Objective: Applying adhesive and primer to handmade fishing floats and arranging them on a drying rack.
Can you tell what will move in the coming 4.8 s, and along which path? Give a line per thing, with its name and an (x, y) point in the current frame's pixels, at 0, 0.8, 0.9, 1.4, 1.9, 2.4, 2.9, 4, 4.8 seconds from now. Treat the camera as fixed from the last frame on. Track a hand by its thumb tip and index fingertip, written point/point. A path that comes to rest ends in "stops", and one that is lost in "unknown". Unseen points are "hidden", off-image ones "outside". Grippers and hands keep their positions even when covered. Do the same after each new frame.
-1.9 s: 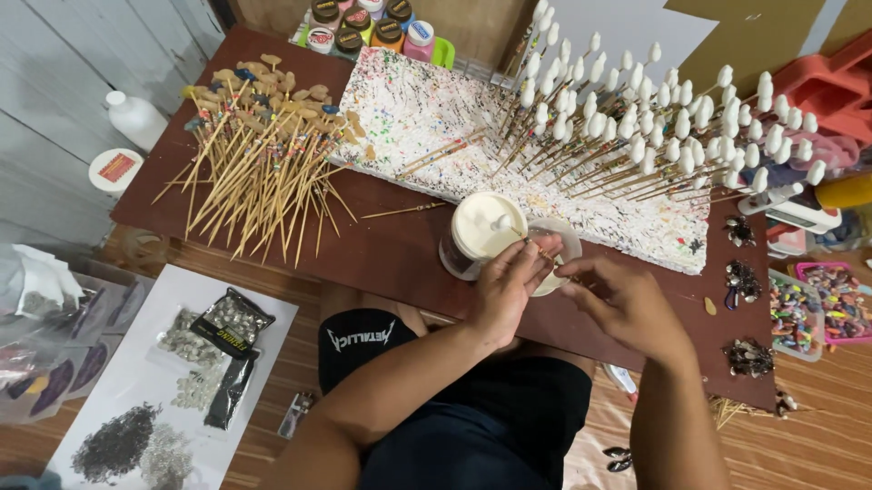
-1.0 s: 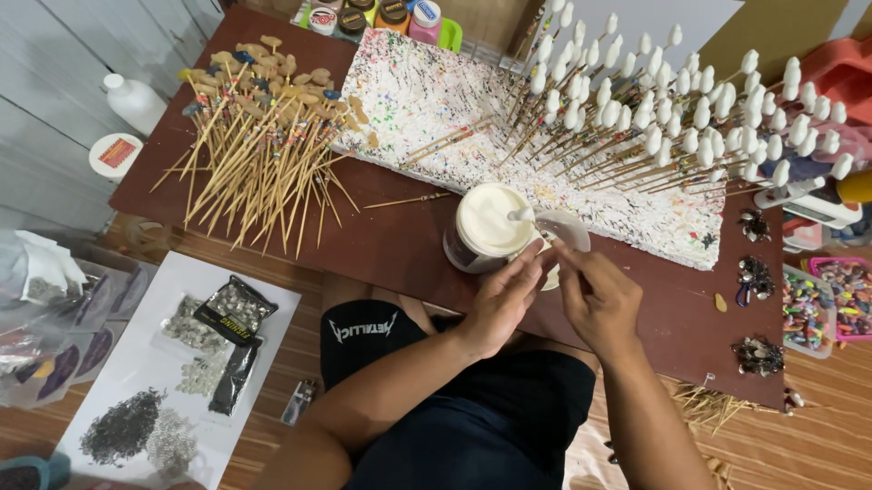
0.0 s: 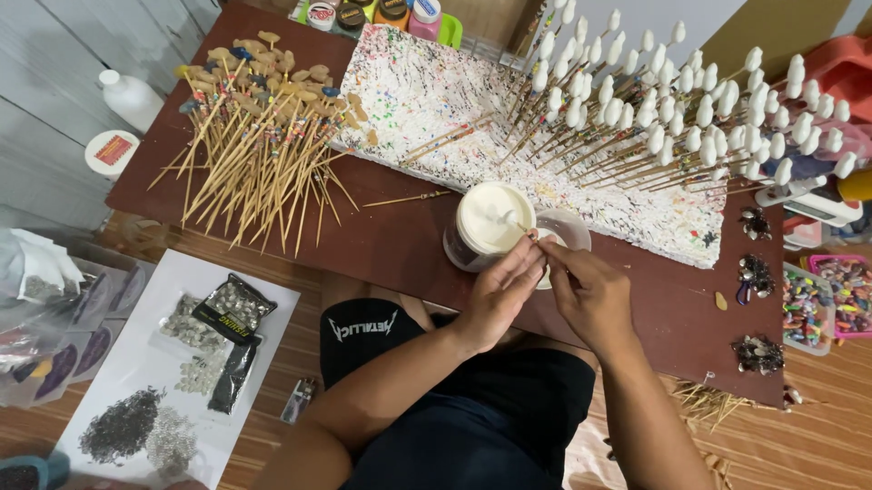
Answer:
white-coated float on a wooden skewer: (530, 234) (534, 229) (541, 226) (535, 235) (534, 235) (543, 228) (575, 252) (564, 260) (585, 261)
left hand: (541, 265)/(535, 225) (543, 271)/(535, 229) (543, 273)/(537, 229) (470, 250)/(485, 236) (449, 178)/(456, 171) (455, 181)/(462, 173) stops
right hand: (554, 261)/(539, 247) (561, 256)/(545, 242) (567, 256)/(556, 241) (558, 254)/(554, 243) (565, 248)/(556, 245) (582, 242)/(576, 240) (611, 254)/(598, 262) (589, 258)/(585, 264) (596, 277)/(606, 286)

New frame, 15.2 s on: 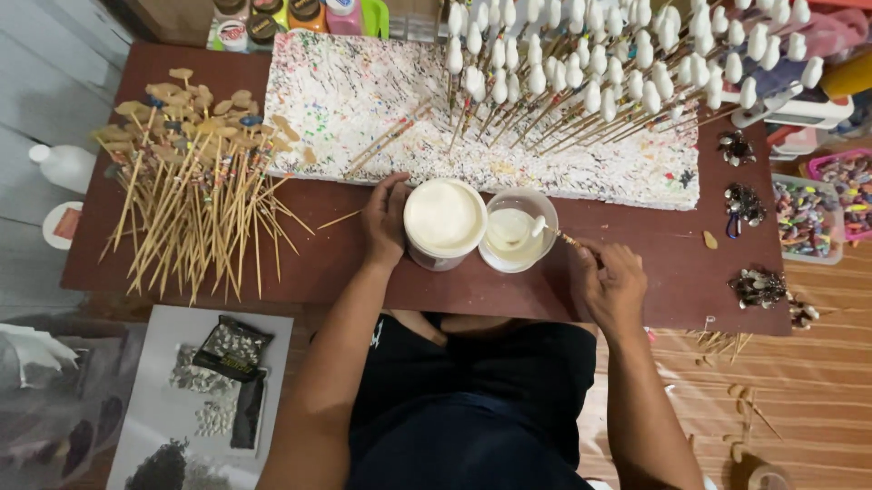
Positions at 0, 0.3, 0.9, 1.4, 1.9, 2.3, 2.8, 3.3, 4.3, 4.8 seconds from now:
white-coated float on a wooden skewer: (560, 234) (559, 235) (570, 233) (636, 213) (706, 159) (706, 147) (712, 178) (746, 200) (713, 117) (711, 114)
left hand: (403, 189)/(410, 178) (405, 188)/(412, 178) (408, 185)/(414, 174) (412, 179)/(419, 169) (409, 176)/(415, 165) (394, 174)/(399, 164) (412, 275)/(413, 272) (647, 258)/(643, 222) (636, 223)/(611, 183) (636, 223)/(612, 184)
right hand: (579, 250)/(576, 245) (577, 247)/(582, 255) (588, 250)/(586, 242) (638, 229)/(635, 219) (685, 162)/(686, 159) (686, 153)/(690, 145) (686, 185)/(696, 177) (720, 204)/(728, 195) (696, 128)/(702, 117) (691, 126)/(696, 115)

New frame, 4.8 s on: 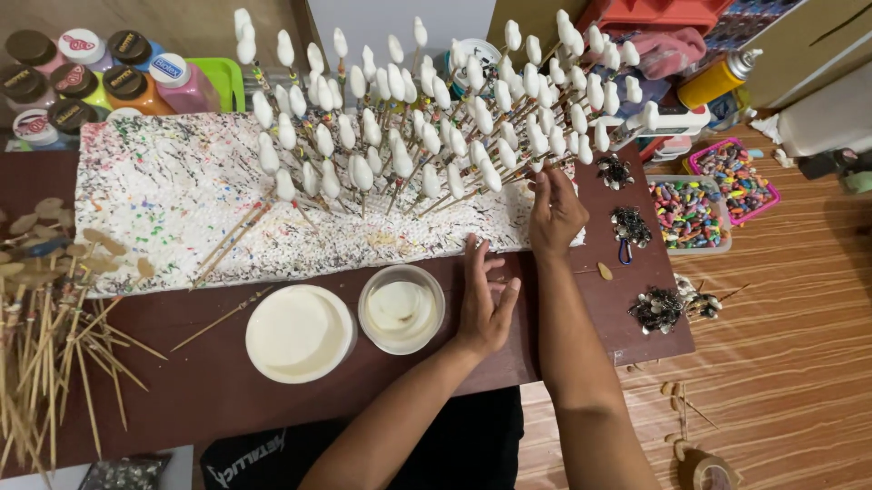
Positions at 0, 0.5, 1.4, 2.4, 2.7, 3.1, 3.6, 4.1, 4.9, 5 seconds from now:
left hand: (516, 282)/(486, 243) (517, 282)/(486, 243) (515, 281)/(485, 242) (515, 282)/(485, 242) (518, 283)/(486, 243) (516, 281)/(486, 244) (512, 280)/(486, 244) (506, 304)/(490, 266) (236, 460)/(258, 429) (196, 456)/(212, 421)
right hand: (545, 174)/(547, 163) (540, 175)/(541, 169) (545, 178)/(546, 170) (536, 181)/(536, 175) (534, 181)/(535, 176) (532, 181)/(535, 174) (551, 217)/(560, 206) (544, 291)/(549, 281) (396, 377)/(395, 361) (365, 391)/(365, 373)

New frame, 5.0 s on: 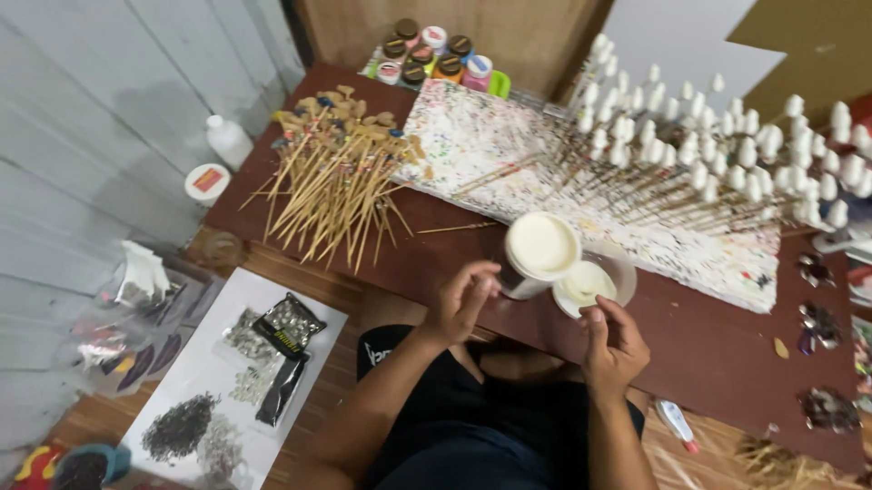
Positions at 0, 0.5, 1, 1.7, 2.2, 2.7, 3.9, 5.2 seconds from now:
tan float on a wooden skewer: hidden hidden hidden (542, 235) (632, 268) (669, 254) (661, 249) (605, 245)
left hand: (487, 283)/(498, 270) (428, 202)/(420, 181) (419, 178)/(420, 174) (544, 175)/(532, 119) (548, 211)/(555, 199) (558, 219)/(569, 211) (553, 220)/(564, 204) (498, 227)/(510, 227)
right hand: (595, 311)/(600, 299) (539, 277)/(546, 262) (586, 283)/(592, 269) (585, 263)/(604, 243) (622, 264)/(614, 256) (650, 251)/(650, 246) (630, 232)/(620, 233) (587, 238)/(592, 262)

